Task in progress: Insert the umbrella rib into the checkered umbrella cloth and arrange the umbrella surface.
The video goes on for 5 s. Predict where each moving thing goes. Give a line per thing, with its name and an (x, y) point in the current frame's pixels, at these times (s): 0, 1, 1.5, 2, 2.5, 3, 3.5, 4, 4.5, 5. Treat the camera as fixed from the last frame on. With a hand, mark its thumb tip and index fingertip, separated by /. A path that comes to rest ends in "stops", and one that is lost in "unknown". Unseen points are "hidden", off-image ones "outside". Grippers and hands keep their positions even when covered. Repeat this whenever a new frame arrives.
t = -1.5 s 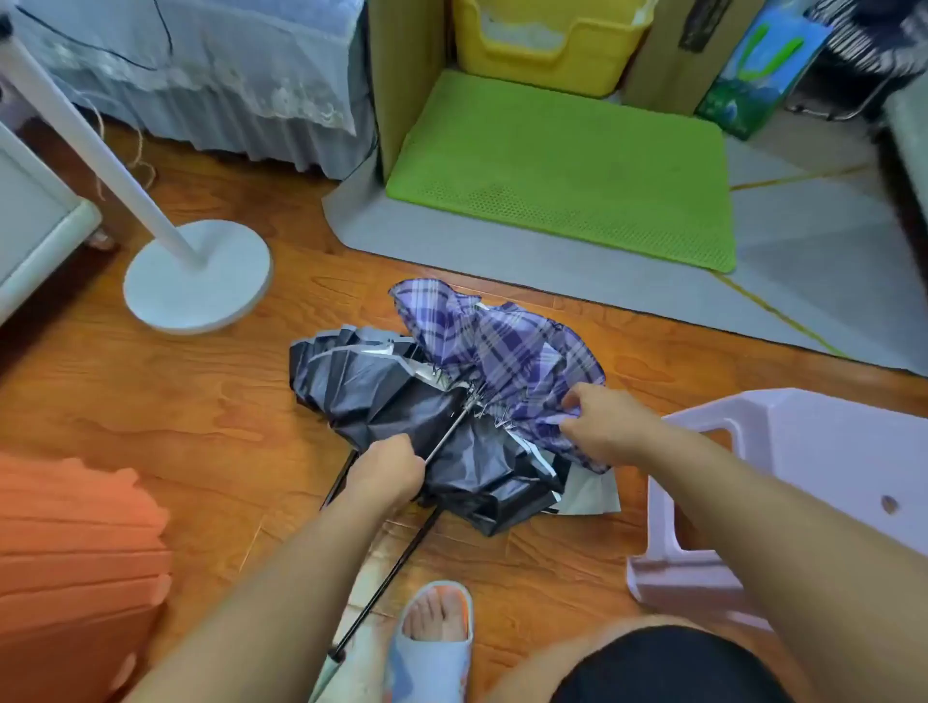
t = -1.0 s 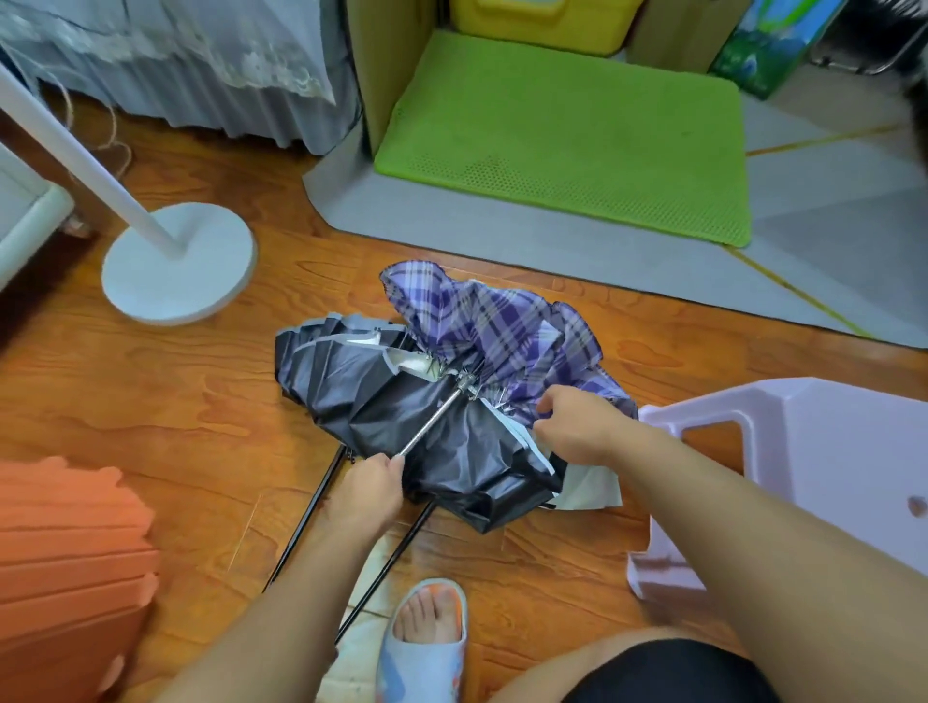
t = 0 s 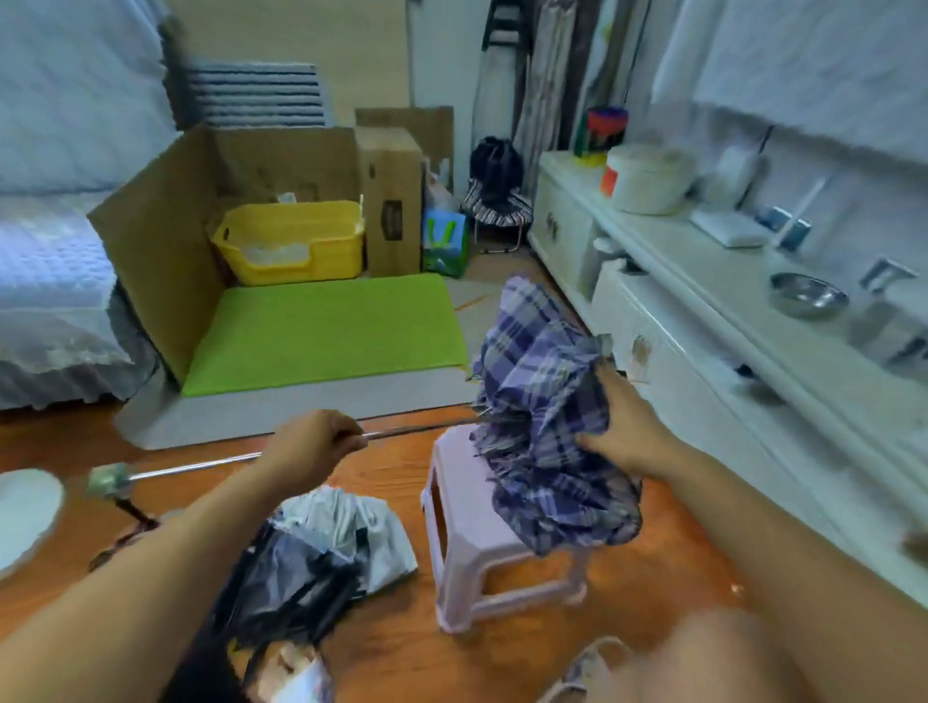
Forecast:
purple checkered folding umbrella: (539, 416) (514, 459) (493, 442) (542, 474) (523, 469) (509, 470) (519, 465) (506, 468) (506, 474) (514, 477)
left hand: (363, 441)/(358, 446) (337, 438)/(357, 419) (469, 285)/(466, 288) (530, 396)/(524, 359) (517, 370)/(527, 373) (513, 393)/(530, 379) (514, 459)/(489, 398) (497, 427)/(490, 372) (506, 421)/(517, 421) (530, 418)/(513, 415)
right hand: (567, 437)/(580, 370) (553, 416)/(553, 399) (486, 201)/(485, 161) (531, 307)/(533, 324) (561, 450)/(610, 393) (528, 417)/(523, 410) (544, 409)/(539, 411) (510, 425)/(514, 417) (512, 424)/(527, 424) (522, 444)/(514, 437)

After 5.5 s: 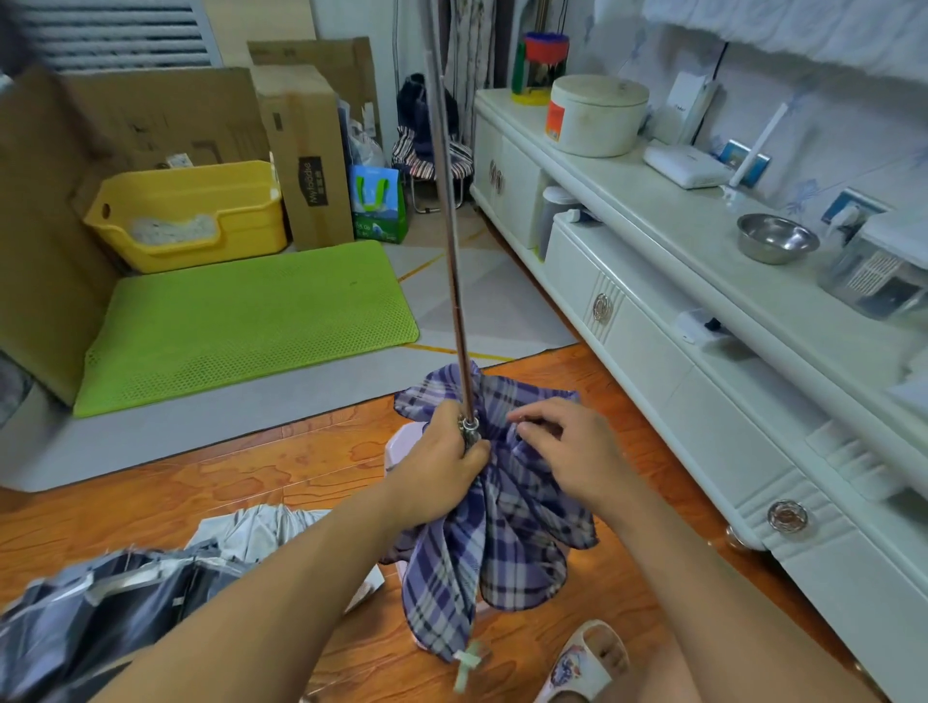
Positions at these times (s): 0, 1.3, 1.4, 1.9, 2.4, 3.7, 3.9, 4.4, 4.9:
purple checkered folding umbrella: (493, 500) (490, 513) (493, 517) (483, 510) (358, 542) (391, 606) (468, 535) (502, 489) (492, 499)
left hand: (488, 437)/(472, 429) (501, 440)/(475, 425) (502, 446)/(484, 435) (487, 418)/(480, 420) (401, 445)/(386, 447) (457, 471)/(436, 483) (510, 398)/(503, 405) (523, 417)/(519, 411) (524, 409)/(522, 417)
right hand: (520, 422)/(509, 415) (495, 429)/(484, 422) (494, 435)/(482, 430) (507, 445)/(479, 414) (562, 373)/(570, 328) (502, 472)/(471, 396) (539, 386)/(505, 322) (525, 358)/(507, 344) (504, 352)/(486, 332)

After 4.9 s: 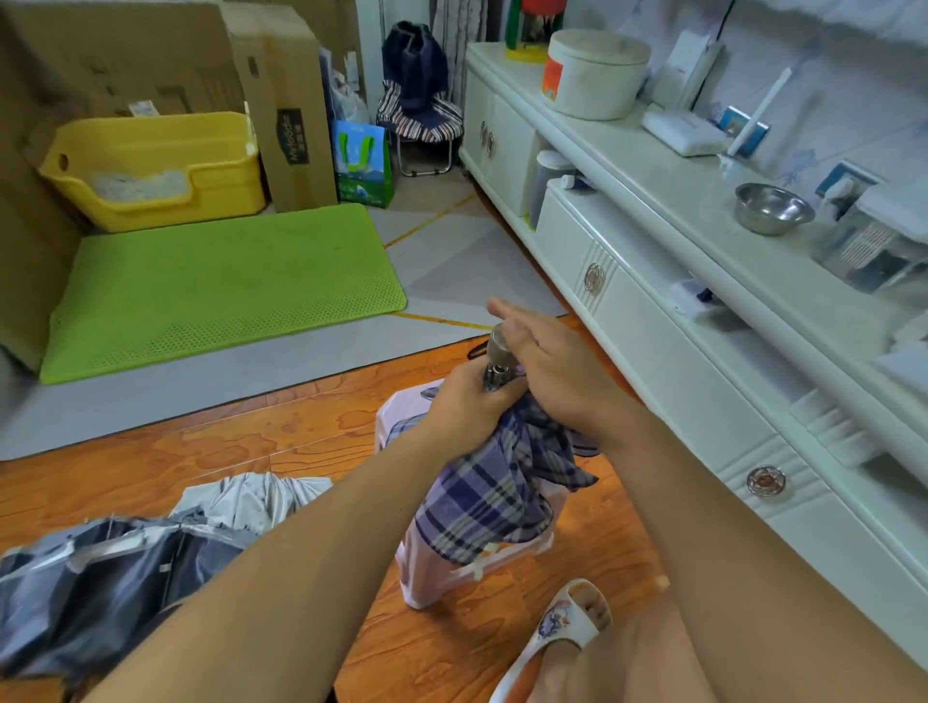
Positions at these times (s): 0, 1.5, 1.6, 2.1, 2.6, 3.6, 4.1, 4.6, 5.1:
purple checkered folding umbrella: (493, 464) (455, 443) (447, 445) (506, 357) (471, 422) (474, 423) stops
left hand: (525, 374)/(524, 382) (429, 395)/(407, 383) (423, 376)/(396, 382) (433, 383)/(436, 368) (407, 446)/(403, 451) (447, 405)/(451, 397) (460, 391)/(463, 425) (460, 401)/(439, 404) (458, 405)/(462, 386)
right hand: (508, 314)/(489, 295) (539, 416)/(535, 371) (536, 420)/(547, 364) (584, 355)/(572, 347) (538, 395)/(548, 413) (508, 369)/(518, 382) (506, 360)/(503, 344) (531, 369)/(515, 360) (525, 360)/(519, 343)

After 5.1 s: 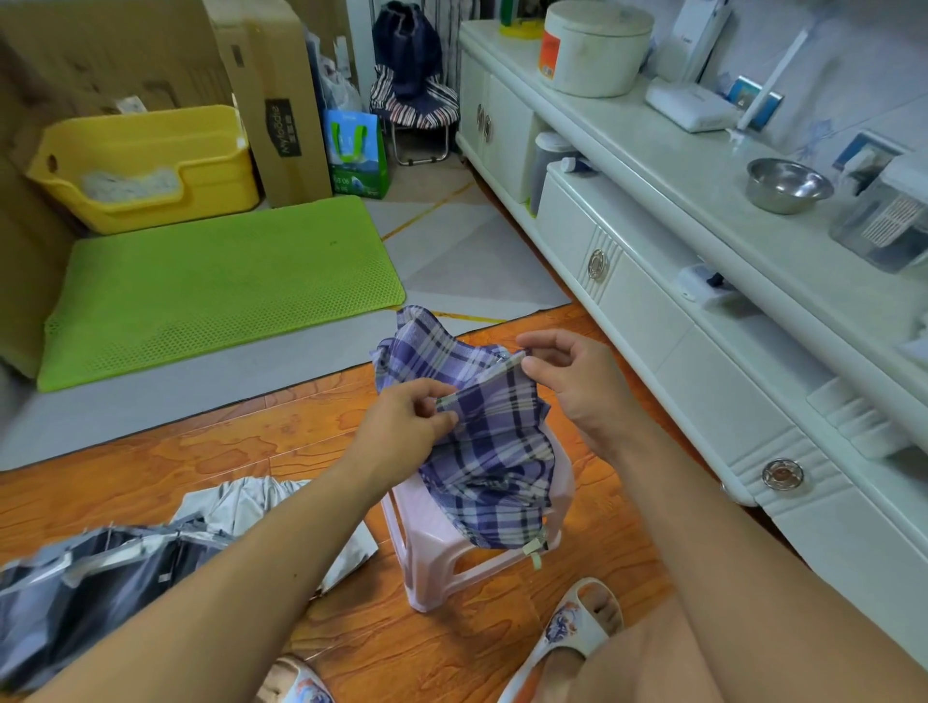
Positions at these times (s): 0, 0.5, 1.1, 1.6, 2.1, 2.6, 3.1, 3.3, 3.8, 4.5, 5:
left hand: (452, 409)/(457, 389) (427, 412)/(433, 392) (404, 367)/(409, 373) (429, 462)/(434, 468) (464, 477)/(476, 471) (461, 433)/(477, 411) (465, 440)/(458, 423) (449, 435)/(446, 426) (445, 430)/(463, 384) (436, 408)/(437, 390) (432, 403)/(434, 390)
right hand: (523, 360)/(516, 342) (520, 360)/(507, 343) (507, 458)/(541, 459) (509, 380)/(503, 401) (527, 378)/(511, 396) (524, 367)/(513, 350) (526, 364)/(512, 359) (526, 363)/(511, 360) (527, 360)/(511, 359) (511, 376)/(506, 343) (519, 369)/(505, 355)

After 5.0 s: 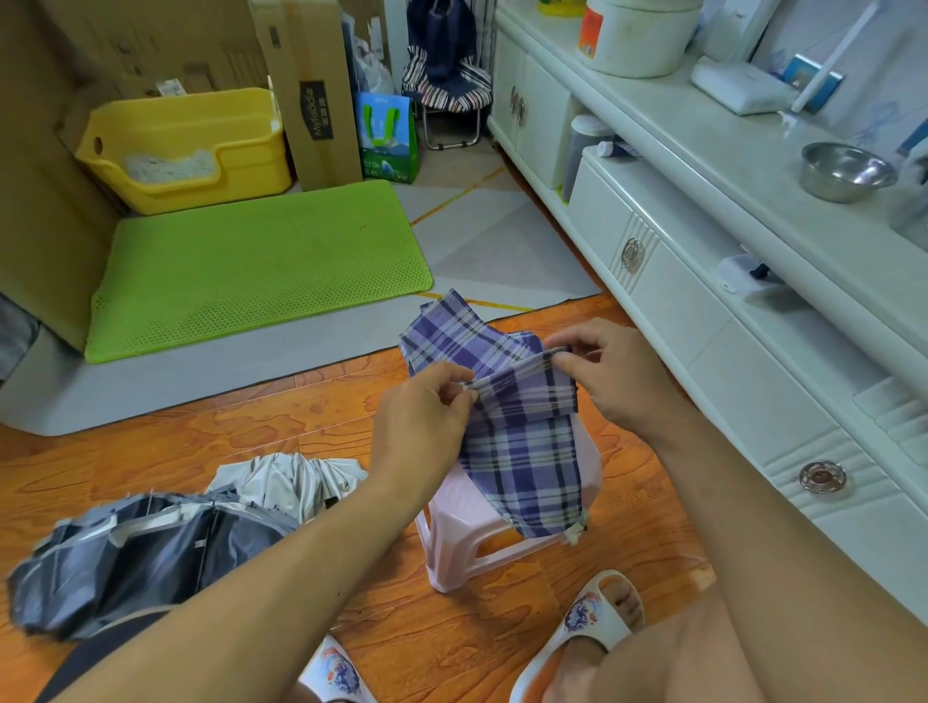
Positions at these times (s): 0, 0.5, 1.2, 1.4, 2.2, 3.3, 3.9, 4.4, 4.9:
purple checkered folding umbrella: (503, 415) (504, 416) (494, 401) (492, 397) (506, 413) (498, 403) (496, 383) (492, 393) (470, 389)
left hand: (465, 386)/(468, 373) (466, 384)/(474, 385) (409, 333)/(401, 335) (415, 335)/(415, 337) (490, 383)/(485, 382) (486, 493)/(512, 457) (493, 413)/(477, 441) (465, 389)/(476, 406) (405, 384)/(414, 399)
right hand: (554, 355)/(541, 340) (552, 355)/(542, 354) (533, 337)/(525, 335) (528, 333)/(520, 330) (536, 351)/(541, 351) (565, 464)/(566, 472) (614, 344)/(605, 337) (601, 308)/(601, 281) (506, 374)/(515, 342)

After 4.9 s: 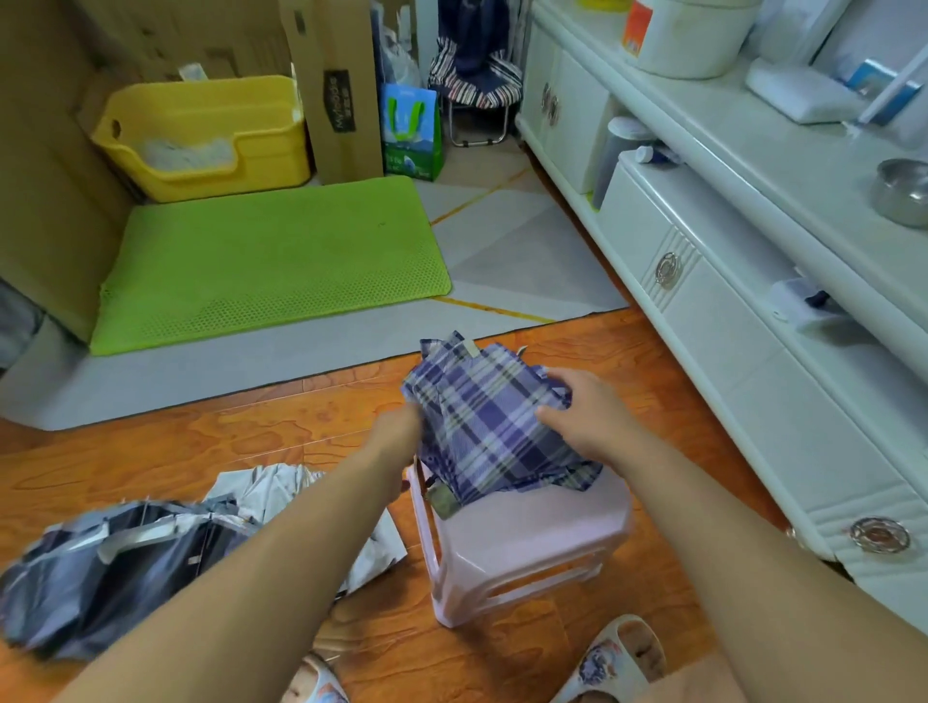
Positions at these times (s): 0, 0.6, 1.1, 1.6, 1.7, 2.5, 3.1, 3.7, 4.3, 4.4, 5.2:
purple checkered folding umbrella: (493, 420) (494, 421) (503, 425) (511, 423) (515, 427) (520, 460) (522, 466) (536, 491) stops
left hand: (421, 411)/(431, 429) (430, 376)/(391, 361) (470, 402)/(468, 404) (518, 469)/(548, 432) (519, 469)/(558, 437) (554, 584)/(572, 548) (434, 381)/(434, 385) (471, 425)/(478, 433) (486, 435)/(459, 422) (495, 437)/(468, 417) (500, 435)/(487, 395)
right hand: (534, 406)/(545, 368) (498, 376)/(488, 318) (528, 374)/(530, 368) (564, 456)/(564, 451) (589, 440)/(584, 430) (612, 504)/(607, 501) (598, 432)/(595, 443) (602, 402)/(604, 344) (594, 380)/(579, 373) (595, 381)/(580, 374) (603, 383)/(589, 375)

